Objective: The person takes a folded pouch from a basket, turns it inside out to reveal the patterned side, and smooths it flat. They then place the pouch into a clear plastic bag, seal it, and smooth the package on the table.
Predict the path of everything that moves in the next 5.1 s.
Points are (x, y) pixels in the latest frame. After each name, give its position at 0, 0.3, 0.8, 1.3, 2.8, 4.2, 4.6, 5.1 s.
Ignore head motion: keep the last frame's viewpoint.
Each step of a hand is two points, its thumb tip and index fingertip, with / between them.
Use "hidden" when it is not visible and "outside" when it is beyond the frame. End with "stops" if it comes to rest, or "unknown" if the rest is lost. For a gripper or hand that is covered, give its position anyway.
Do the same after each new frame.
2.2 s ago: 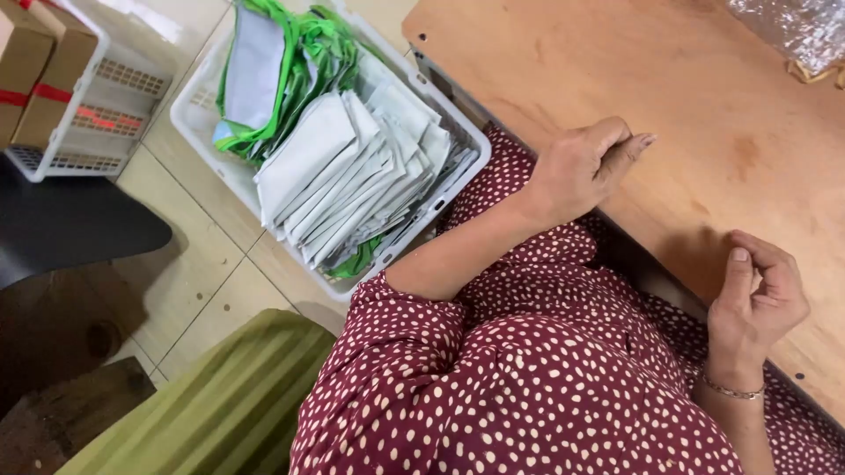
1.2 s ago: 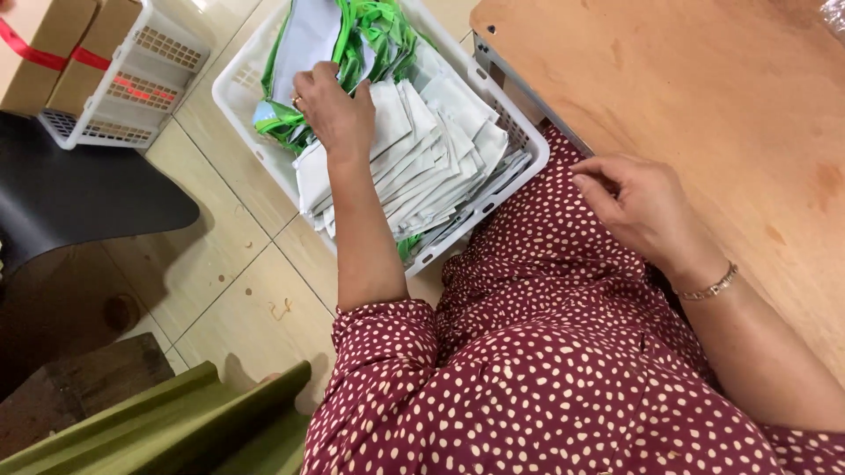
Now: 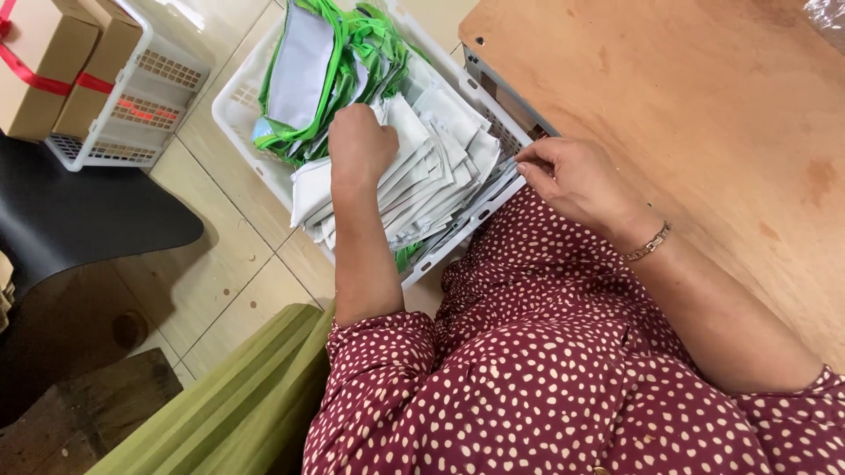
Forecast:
zip pouch with white lining and teal printed side: (376, 152) (382, 147) (424, 156) (457, 155) outside outside outside outside
left hand: (381, 135)/(374, 143) (379, 132)/(361, 138) (523, 160)/(516, 168) (421, 132)/(420, 120) (782, 167)/(832, 149) outside (813, 151)/(805, 170) (809, 116)/(811, 147)
right hand: (522, 165)/(514, 159) (529, 166)/(522, 161) (510, 128)/(517, 152) (521, 140)/(511, 135) (753, 202)/(737, 196) outside outside/(819, 224) outside

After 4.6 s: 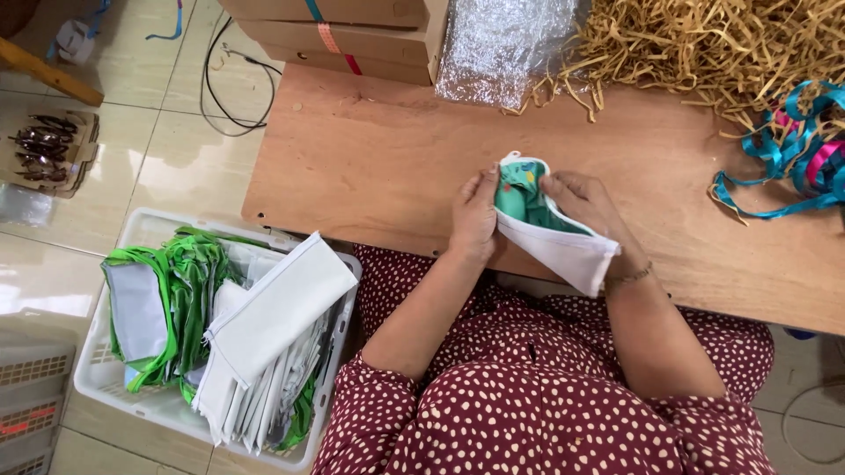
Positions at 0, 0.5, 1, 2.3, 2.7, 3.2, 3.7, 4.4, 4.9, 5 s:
zip pouch with white lining and teal printed side: (548, 227) (526, 197) (539, 208) (550, 238) (553, 226) (553, 227) (538, 160) (530, 172) (543, 174) (545, 176)
left hand: (498, 167)/(504, 179) (463, 159)/(480, 172) (491, 163)/(496, 169) (535, 212)/(533, 202) (543, 204)/(542, 193) (550, 211)/(545, 200) (531, 161)/(518, 153) (529, 182)/(494, 145) (535, 201)/(525, 172) (524, 205)/(518, 180)
right hand: (538, 179)/(536, 203) (568, 195)/(562, 206) (586, 171)/(580, 184) (591, 173)/(597, 192) (608, 154)/(603, 190) (587, 155)/(585, 194) (572, 176)/(612, 138) (580, 175)/(581, 171) (553, 172)/(580, 134) (575, 167)/(580, 133)

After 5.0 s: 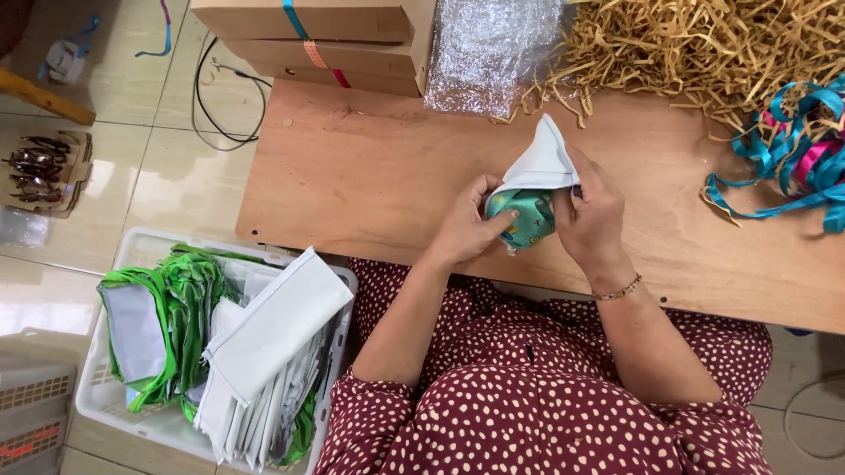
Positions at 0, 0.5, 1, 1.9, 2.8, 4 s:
zip pouch with white lining and teal printed side: (533, 186) (523, 216) (522, 243) (541, 236) (536, 221) (540, 238)
left hand: (514, 214)/(508, 190) (527, 205)/(519, 188) (512, 184)/(502, 216) (510, 237)/(515, 219) (533, 203)/(524, 189) (538, 180)/(530, 211)
right hand: (563, 176)/(566, 143) (546, 185)/(537, 181) (542, 182)/(539, 221) (590, 166)/(596, 206) (551, 219)/(537, 202) (546, 202)/(551, 203)

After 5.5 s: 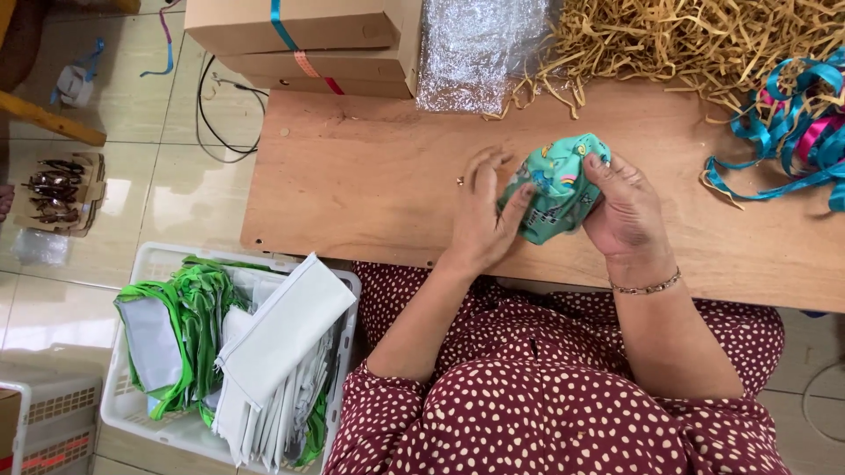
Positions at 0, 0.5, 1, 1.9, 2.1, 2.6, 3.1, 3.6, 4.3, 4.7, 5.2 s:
zip pouch with white lining and teal printed side: (554, 189) (556, 210) (543, 201) (531, 187) (532, 189) (561, 201) (553, 206) (546, 192) (539, 197) (536, 195) (532, 216)
left hand: (527, 183)/(508, 156) (559, 201)/(513, 208) (545, 192)/(506, 220) (455, 164)/(459, 200) (456, 161)/(459, 197) (548, 202)/(522, 214) (531, 197)/(505, 208) (558, 221)/(522, 159) (555, 208)/(509, 158) (543, 212)/(507, 159) (540, 224)/(517, 157)
right hand: (588, 157)/(580, 154) (557, 173)/(556, 167) (545, 190)/(548, 185) (597, 166)/(584, 176) (599, 165)/(588, 175) (584, 159)/(568, 178) (581, 195)/(593, 191) (585, 172)/(579, 173) (536, 188)/(536, 183) (534, 194)/(534, 197) (531, 188)/(538, 183)

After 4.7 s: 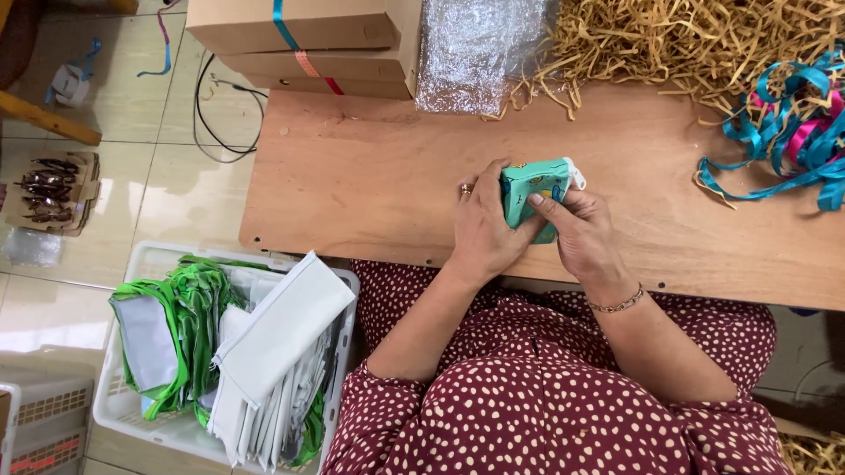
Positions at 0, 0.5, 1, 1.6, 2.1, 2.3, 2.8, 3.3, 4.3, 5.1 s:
zip pouch with white lining and teal printed side: (536, 195) (532, 215) (527, 227) (541, 220) (551, 215) (505, 194) (504, 201) (512, 198) (543, 183) (546, 185)
left hand: (543, 212)/(508, 159) (540, 223)/(517, 157) (540, 210)/(533, 174) (543, 222)/(523, 198) (550, 230)/(536, 221) (502, 167)/(492, 173) (484, 176)/(476, 172) (510, 194)/(496, 182) (558, 238)/(547, 216) (550, 201)/(554, 192)
right hand: (534, 195)/(533, 197) (531, 188)/(538, 183) (525, 209)/(524, 189) (550, 194)/(548, 191) (550, 178)/(561, 165) (555, 198)/(574, 147) (551, 191)/(533, 174) (557, 186)/(559, 171) (590, 148)/(598, 143) (585, 156)/(591, 154)

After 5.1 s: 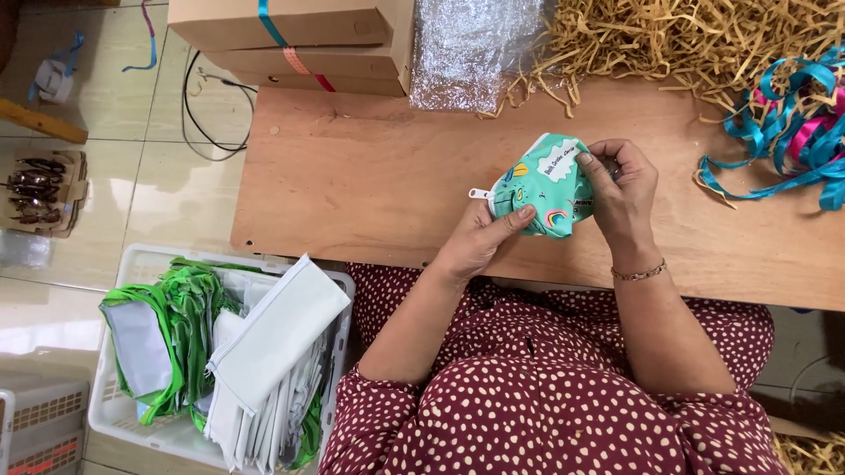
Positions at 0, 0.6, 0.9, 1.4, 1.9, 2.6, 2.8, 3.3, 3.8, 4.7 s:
zip pouch with white lining and teal printed side: (543, 186) (538, 193) (533, 192) (547, 183) (560, 169) (575, 190) (584, 178) (572, 224) (557, 219) (558, 223)
left hand: (547, 206)/(551, 197) (533, 178)/(545, 180) (525, 184)/(535, 183) (565, 207)/(560, 160) (510, 172)/(497, 157) (576, 225)/(554, 134) (592, 220)/(540, 111) (568, 234)/(523, 214) (544, 218)/(510, 202) (551, 201)/(527, 213)
right hand: (583, 154)/(588, 152) (562, 169)/(565, 169) (560, 174)/(562, 171) (567, 182)/(569, 186) (613, 161)/(617, 175) (560, 219)/(588, 157) (582, 185)/(589, 166) (585, 187)/(581, 189) (579, 175)/(569, 181) (563, 187)/(560, 176)

